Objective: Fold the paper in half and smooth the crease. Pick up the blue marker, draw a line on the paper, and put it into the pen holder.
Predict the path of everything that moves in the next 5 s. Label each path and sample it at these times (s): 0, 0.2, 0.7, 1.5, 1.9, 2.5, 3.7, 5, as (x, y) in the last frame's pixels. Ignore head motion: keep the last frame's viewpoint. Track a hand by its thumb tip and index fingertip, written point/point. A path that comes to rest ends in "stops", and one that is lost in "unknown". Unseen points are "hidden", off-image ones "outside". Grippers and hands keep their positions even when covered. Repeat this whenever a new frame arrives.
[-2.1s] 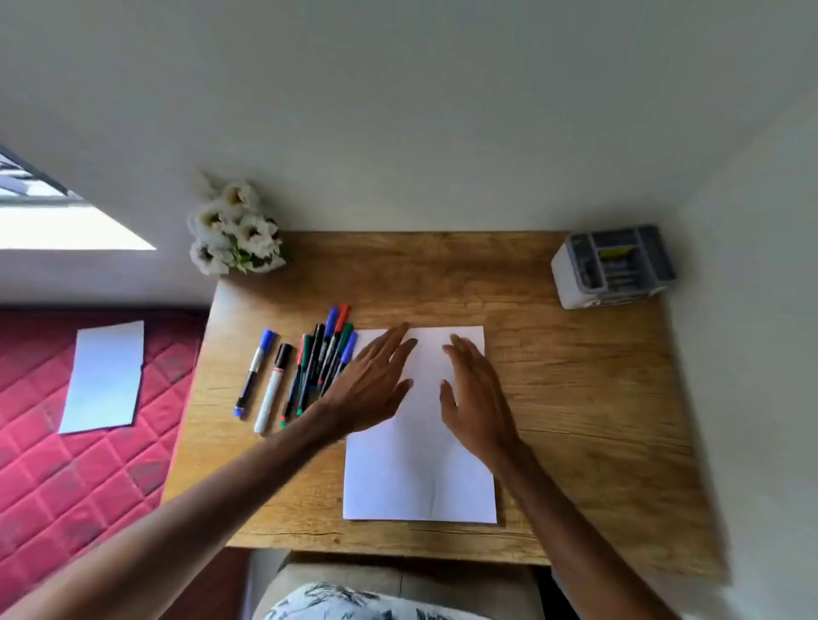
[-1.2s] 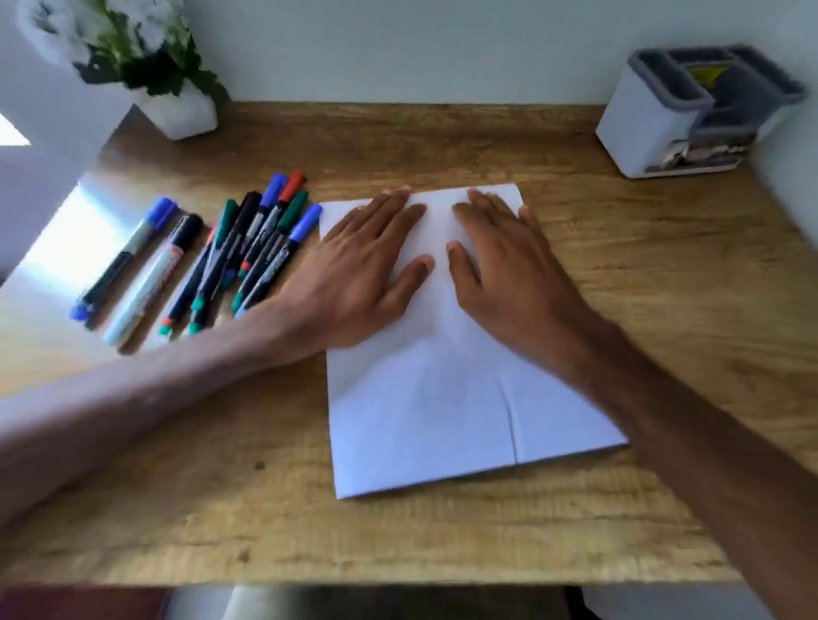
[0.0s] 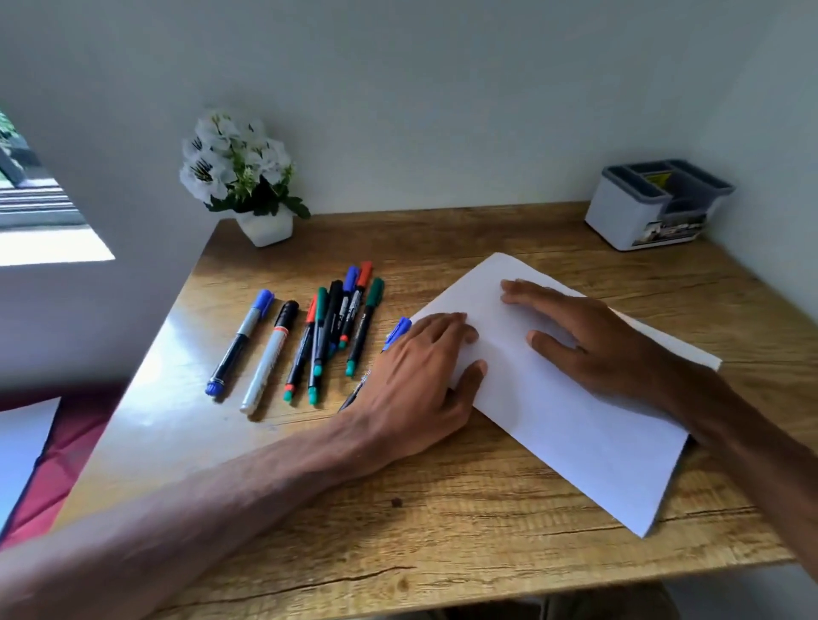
white sheet of paper: (562, 377) (565, 379) (565, 379) (581, 384) (615, 388) (610, 373) stops
thin blue-capped marker: (380, 358) (380, 358) (380, 358) (446, 250) (479, 290) (477, 295) (481, 310) (525, 288)
left hand: (481, 362)/(474, 331) (495, 370)/(488, 341) (513, 401)/(498, 366) (491, 386)/(489, 344) (512, 389)/(507, 367) (442, 308)/(445, 287) (443, 301)/(432, 297) (479, 378)/(479, 343)
right hand: (528, 332)/(502, 293) (489, 298)/(469, 283) (390, 346)/(351, 336) (459, 282)/(444, 268) (463, 307)/(459, 291) (494, 292)/(487, 278) (473, 303)/(462, 280) (493, 274)/(476, 274)

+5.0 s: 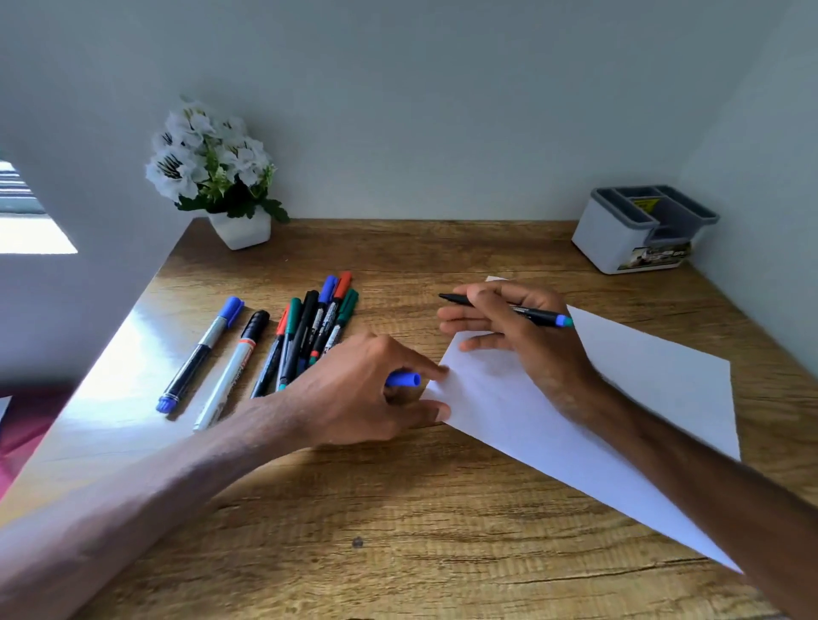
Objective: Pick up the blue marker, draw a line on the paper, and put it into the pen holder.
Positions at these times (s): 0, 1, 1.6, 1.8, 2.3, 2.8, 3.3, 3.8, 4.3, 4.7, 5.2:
thin blue-capped marker: (507, 309) (559, 392) (535, 405) (534, 408) (530, 412) (530, 412) (527, 409) (532, 404) (532, 398) (533, 396) (544, 382)
left hand: (454, 407)/(457, 367) (451, 435)/(469, 373) (443, 429)/(467, 370) (439, 426)/(465, 376) (448, 416)/(467, 373) (448, 415)/(467, 375) (448, 415)/(467, 375) (442, 415)/(465, 376) (443, 419)/(466, 379) (447, 416)/(470, 377) (451, 418)/(470, 376)
right hand: (475, 295)/(457, 294) (482, 399)/(477, 398) (457, 430)/(458, 432) (455, 434)/(454, 434) (452, 441)/(449, 441) (450, 440)/(449, 442) (448, 435)/(447, 438) (456, 429)/(451, 432) (459, 418)/(451, 422) (463, 415)/(453, 419) (470, 396)/(466, 403)

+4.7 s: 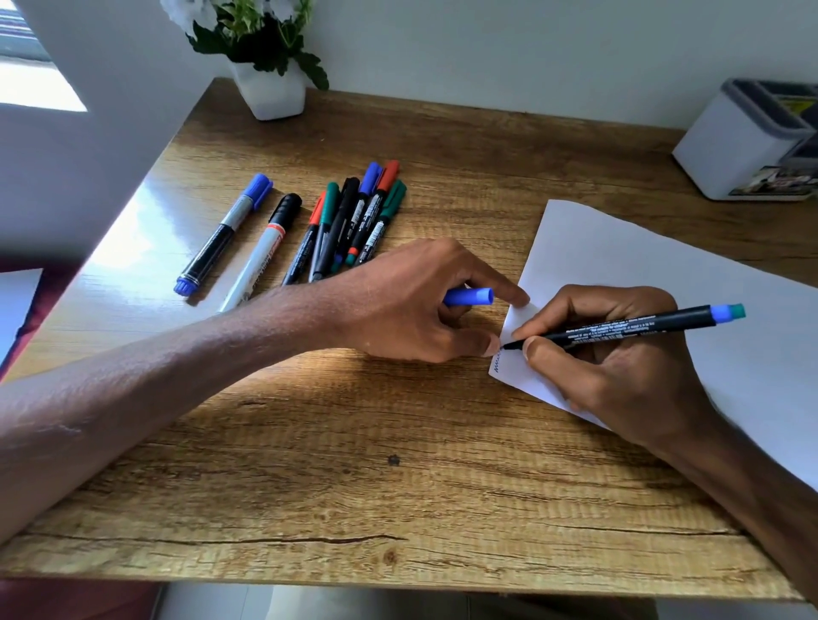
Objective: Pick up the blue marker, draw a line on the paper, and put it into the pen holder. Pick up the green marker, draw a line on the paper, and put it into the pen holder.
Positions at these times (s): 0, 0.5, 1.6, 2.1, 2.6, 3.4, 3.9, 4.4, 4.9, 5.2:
thin blue-capped marker: (622, 329) (640, 314) (627, 295) (619, 293) (600, 240) outside outside outside stops
left hand: (507, 340)/(538, 298) (511, 342)/(539, 298) (487, 264)/(509, 292) (519, 270)/(542, 256) (538, 202)/(534, 210) (579, 242)/(592, 237) (586, 243)/(595, 237) (586, 242)/(596, 236) (491, 201)/(501, 191) (427, 199)/(408, 165)
right hand: (527, 341)/(515, 344) (538, 320)/(533, 328) (573, 286)/(562, 272) (557, 294)/(558, 273) (617, 254)/(616, 231) outside outside outside (560, 252)/(552, 248) (513, 296)/(507, 290)

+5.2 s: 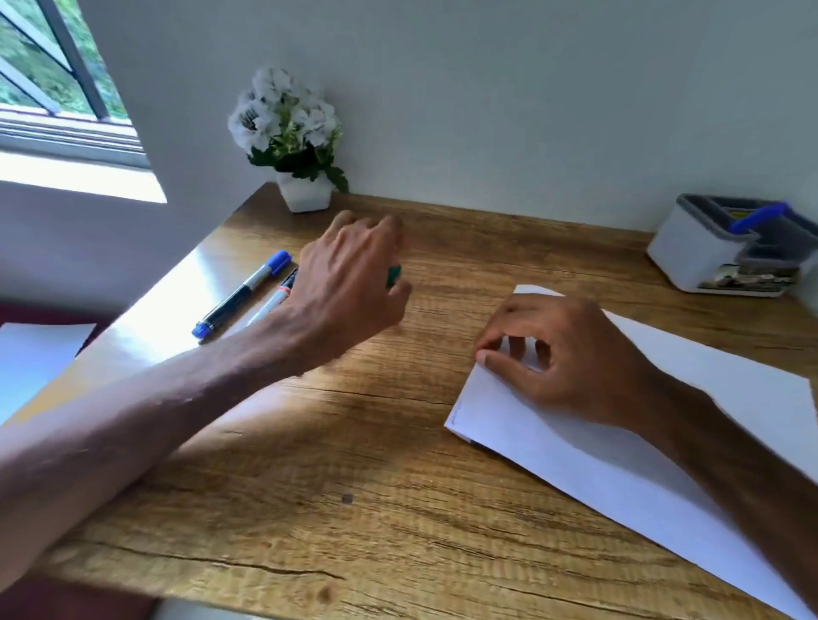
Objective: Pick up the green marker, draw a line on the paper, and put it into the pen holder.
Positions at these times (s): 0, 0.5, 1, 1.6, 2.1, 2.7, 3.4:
thin green-capped marker: (390, 279) (383, 277) (413, 285) (498, 291) (498, 315) (514, 307) (588, 301)
left hand: (410, 274)/(395, 247) (400, 284)/(375, 259) (430, 284)/(409, 274) (489, 294)/(485, 269) (487, 312)/(492, 291) (460, 297)/(454, 283) (481, 367)/(467, 327)
right hand: (478, 359)/(475, 354) (464, 367)/(463, 369) (476, 344)/(471, 347) (499, 298)/(489, 276) (499, 325)/(481, 286) (521, 300)/(506, 280) (547, 273)/(528, 277)

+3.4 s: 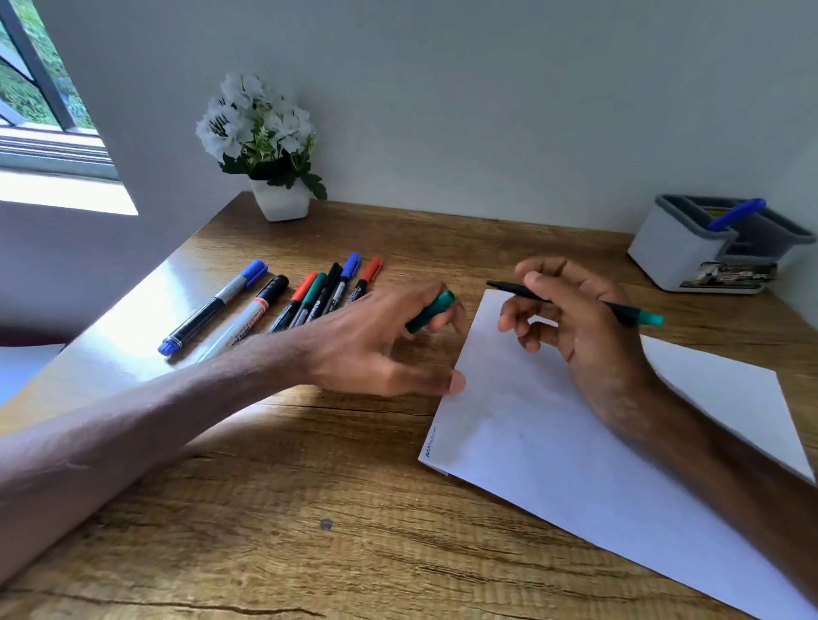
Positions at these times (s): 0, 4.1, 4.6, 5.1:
thin green-capped marker: (575, 303) (552, 361) (565, 352) (564, 346)
right hand: (532, 275)/(513, 280) (471, 392)/(468, 401) (479, 378)/(476, 390) (490, 353)/(489, 349)

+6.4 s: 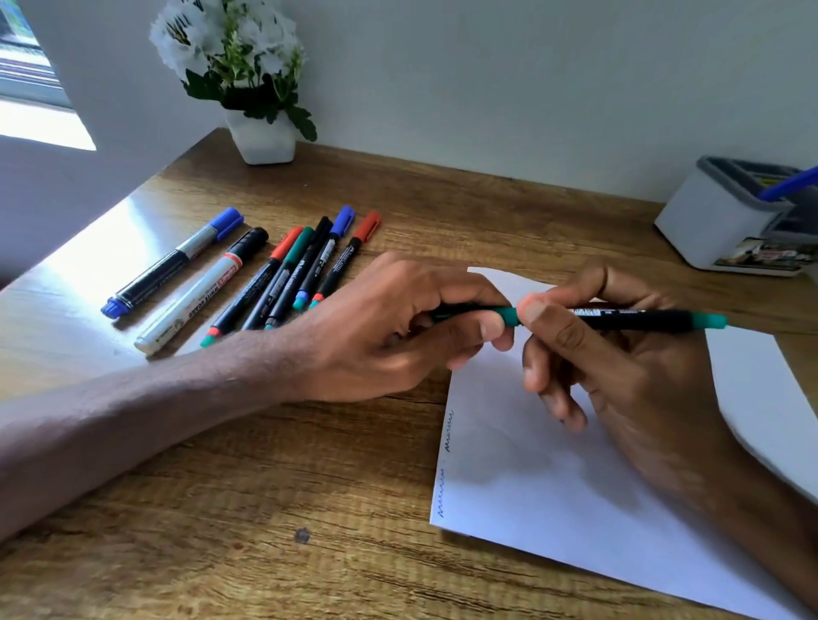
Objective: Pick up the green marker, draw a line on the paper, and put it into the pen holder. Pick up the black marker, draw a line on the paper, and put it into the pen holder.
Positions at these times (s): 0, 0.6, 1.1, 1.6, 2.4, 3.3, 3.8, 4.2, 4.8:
thin green-capped marker: (582, 318) (555, 270) (642, 216) outside outside outside stops
thick blue and grey marker: (173, 263) (173, 263) (173, 263) (173, 263) (173, 263) (173, 263) (173, 263) (152, 274) (123, 289)
left hand: (490, 315)/(498, 331) (495, 286)/(508, 276) (627, 187)/(617, 178) (598, 321)/(624, 330) (596, 321)/(619, 333) (594, 321)/(618, 332) (565, 277)/(606, 292) (350, 163)/(383, 171) (328, 247)/(254, 219)
right hand: (542, 305)/(528, 314) (576, 249)/(561, 265) (663, 221)/(635, 201) outside outside outside (668, 210)/(632, 190) (435, 288)/(401, 285) (427, 270)/(403, 276)

